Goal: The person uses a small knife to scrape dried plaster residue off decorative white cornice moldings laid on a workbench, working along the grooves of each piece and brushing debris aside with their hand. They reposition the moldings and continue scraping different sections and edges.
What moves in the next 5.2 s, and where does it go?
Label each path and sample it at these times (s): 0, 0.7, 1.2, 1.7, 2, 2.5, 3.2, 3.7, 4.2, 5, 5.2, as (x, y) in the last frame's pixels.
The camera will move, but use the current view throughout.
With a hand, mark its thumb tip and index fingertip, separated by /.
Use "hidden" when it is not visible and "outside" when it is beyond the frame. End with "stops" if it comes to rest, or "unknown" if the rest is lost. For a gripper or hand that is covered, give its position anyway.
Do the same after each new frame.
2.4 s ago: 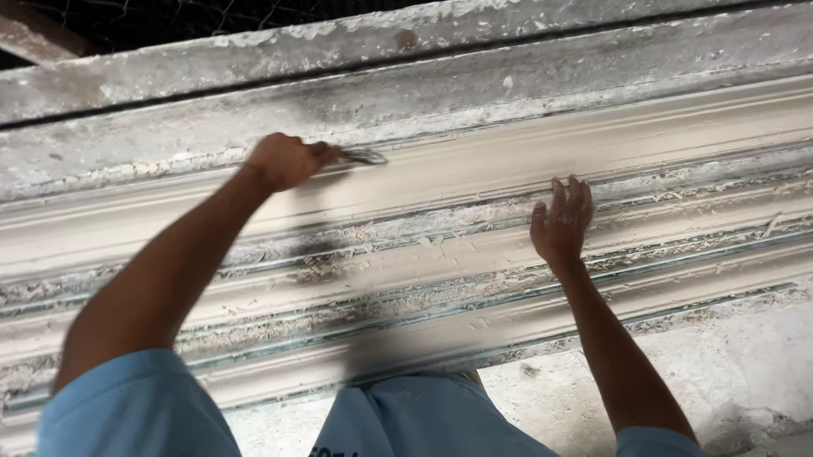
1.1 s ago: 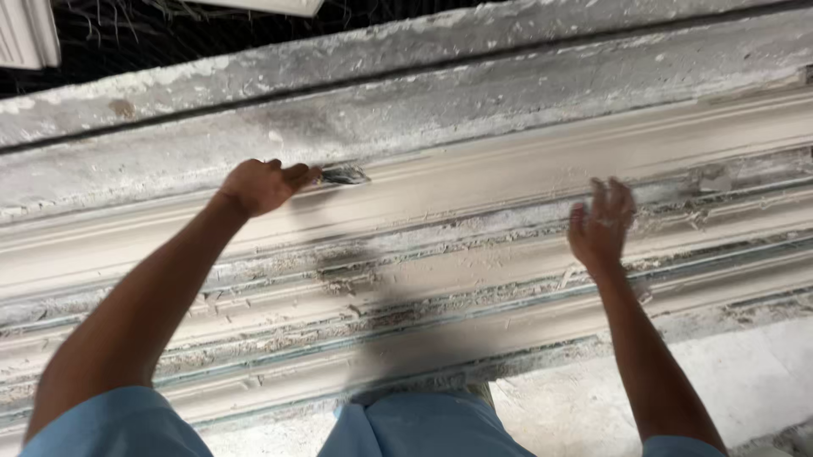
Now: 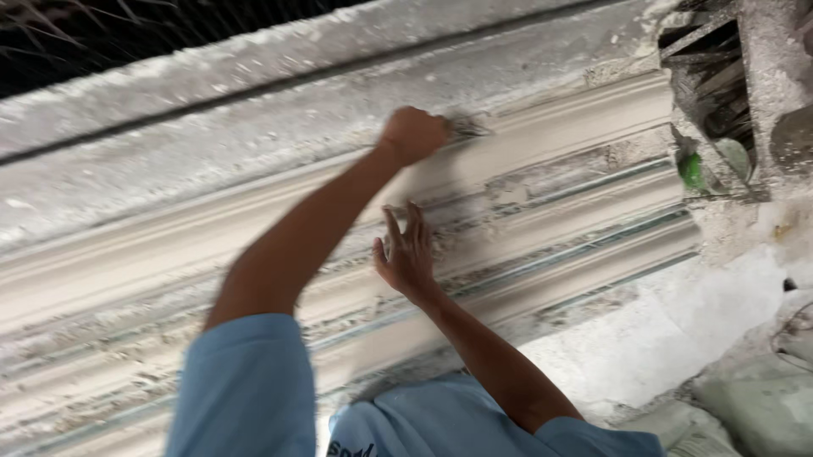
small putty knife with purple and yellow handle: (455, 128) (493, 100) (377, 312) outside outside outside outside outside outside outside outside
left hand: (433, 136)/(433, 132) (470, 108)/(485, 91) (388, 325)/(367, 308) outside outside outside outside outside outside outside outside
right hand: (385, 241)/(397, 209) (583, 170)/(592, 145) (560, 162)/(555, 148) (212, 379)/(215, 376) outside outside outside outside outside outside outside

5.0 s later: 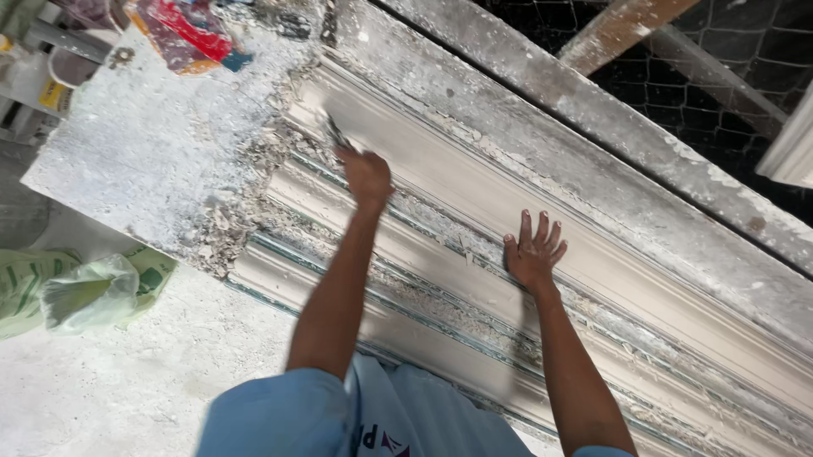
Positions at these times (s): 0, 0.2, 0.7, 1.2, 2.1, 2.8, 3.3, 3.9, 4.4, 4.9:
small putty knife with purple and yellow handle: (342, 141) (363, 153) (333, 136) (300, 120) (330, 145) (364, 164) (418, 196) (463, 217) (478, 229) (557, 278)
left hand: (382, 158)/(351, 152) (376, 151)/(346, 141) (364, 141)/(336, 139) (332, 123)/(307, 120) (303, 156)/(322, 150) (339, 169)/(349, 171) (398, 203)/(399, 203) (446, 223)/(446, 222) (460, 241)/(470, 235) (542, 291)/(545, 280)
right hand: (503, 233)/(523, 206) (504, 234)/(522, 208) (503, 235)/(521, 209) (501, 233)/(520, 206) (508, 292)/(533, 283) (492, 292)/(532, 290) (487, 293)/(528, 291) (486, 285)/(527, 282) (610, 383)/(637, 378) (628, 390)/(649, 381)

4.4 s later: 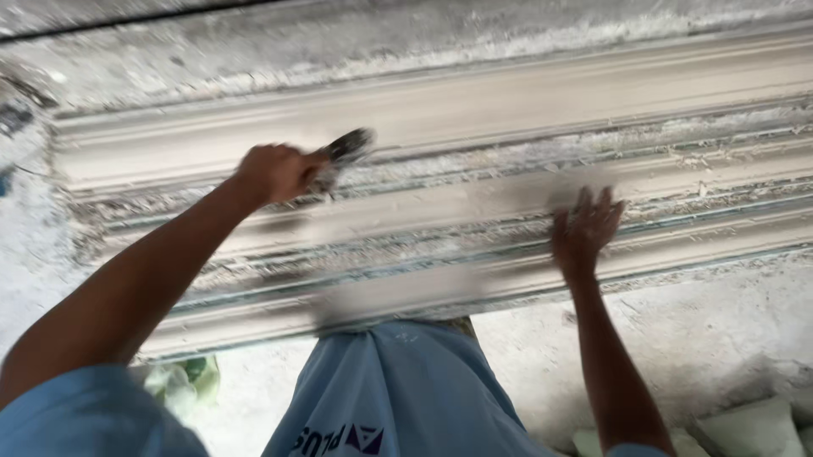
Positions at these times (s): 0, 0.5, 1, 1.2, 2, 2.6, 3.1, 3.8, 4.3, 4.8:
small putty knife with purple and yellow handle: (332, 154) (439, 141) (529, 120) (585, 110) outside outside outside outside outside outside
left hand: (320, 177)/(331, 164) (429, 166)/(432, 151) (515, 139)/(513, 137) (575, 127)/(567, 123) outside outside outside outside outside outside
right hand: (560, 201)/(585, 177) (587, 194)/(610, 170) (581, 191)/(602, 165) (579, 201)/(600, 166) outside outside outside outside outside outside

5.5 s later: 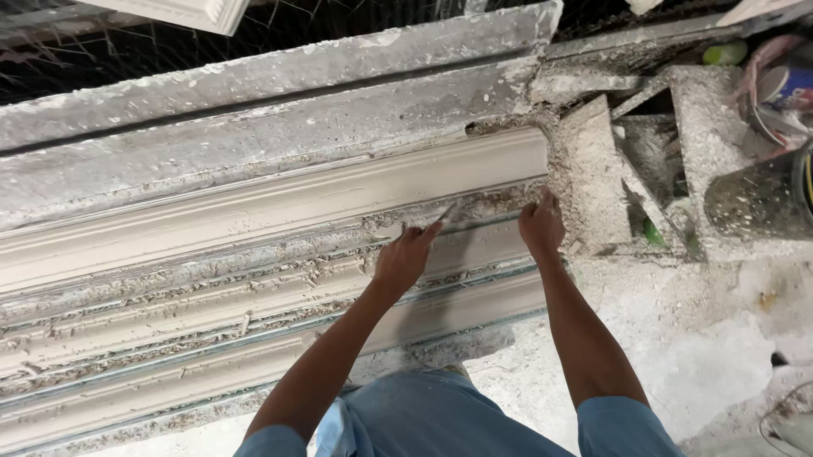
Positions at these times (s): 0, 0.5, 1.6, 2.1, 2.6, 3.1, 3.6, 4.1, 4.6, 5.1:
small putty knife with purple and yellow handle: (438, 222) (528, 197) (489, 215) (511, 206) (478, 209) (364, 274) (167, 427) outside outside outside
left hand: (428, 244)/(438, 225) (525, 212)/(525, 207) (500, 234)/(496, 223) (511, 225)/(512, 207) (458, 230)/(471, 212) (365, 293)/(353, 266) (179, 444)/(156, 428) outside outside outside
right hand: (534, 203)/(545, 185) (534, 212)/(549, 195) (533, 220)/(546, 203) (537, 221)/(547, 204) (539, 222)/(546, 200) (542, 203)/(551, 185) (249, 317)/(262, 319) (51, 439)/(76, 436) outside outside

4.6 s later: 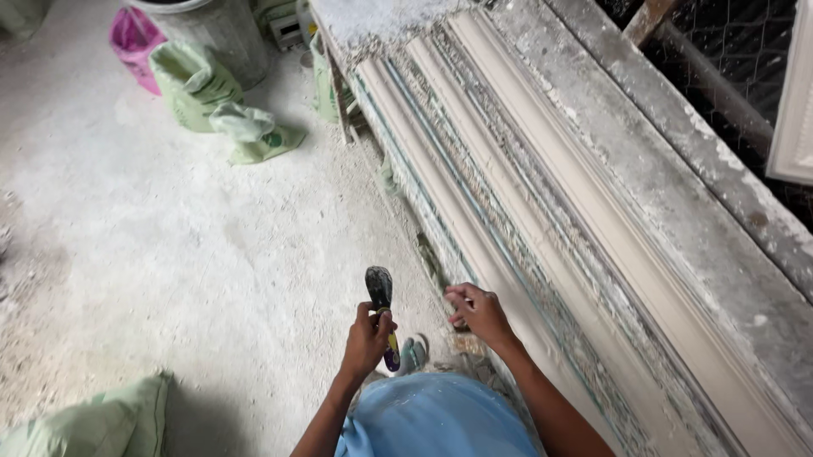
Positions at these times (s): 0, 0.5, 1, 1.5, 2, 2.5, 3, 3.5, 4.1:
small putty knife with purple and yellow handle: (384, 315) (419, 186) (432, 125) (448, 95) (478, 102) (516, 107) (507, 108) (494, 89) (504, 73)
left hand: (387, 311)/(377, 305) (422, 198)/(412, 203) (424, 130)/(428, 127) (443, 104)/(445, 102) (467, 97)/(464, 106) (504, 102)/(504, 101) (497, 107)/(496, 102) (477, 88)/(486, 78) (474, 65)/(477, 45)
right hand: (453, 293)/(448, 290) (419, 201)/(425, 191) (427, 143)/(432, 138) (470, 180)/(474, 185) (473, 107)/(489, 104) (511, 102)/(520, 104) (504, 106)/(513, 104) (495, 89)/(500, 95) (501, 74)/(503, 83)

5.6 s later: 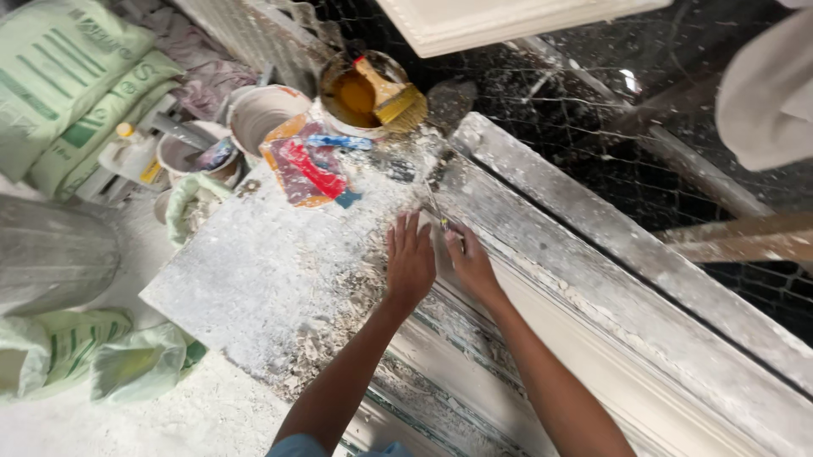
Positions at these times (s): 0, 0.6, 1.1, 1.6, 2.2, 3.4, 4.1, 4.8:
small putty knife with purple and yellow handle: (443, 222) (417, 206) (530, 283) (506, 282) (477, 262) (571, 314) (622, 368) (683, 404)
left hand: (434, 242)/(429, 217) (411, 214)/(419, 203) (518, 283)/(521, 275) (501, 299)/(513, 285) (463, 273)/(487, 273) (564, 317)/(563, 308) (609, 362)/(614, 363) (680, 408)/(687, 401)
right hand: (447, 230)/(445, 220) (610, 426)/(630, 410) (615, 445)/(640, 431) outside/(632, 444) outside/(629, 448) (615, 454)/(640, 442) (603, 456)/(626, 444) outside

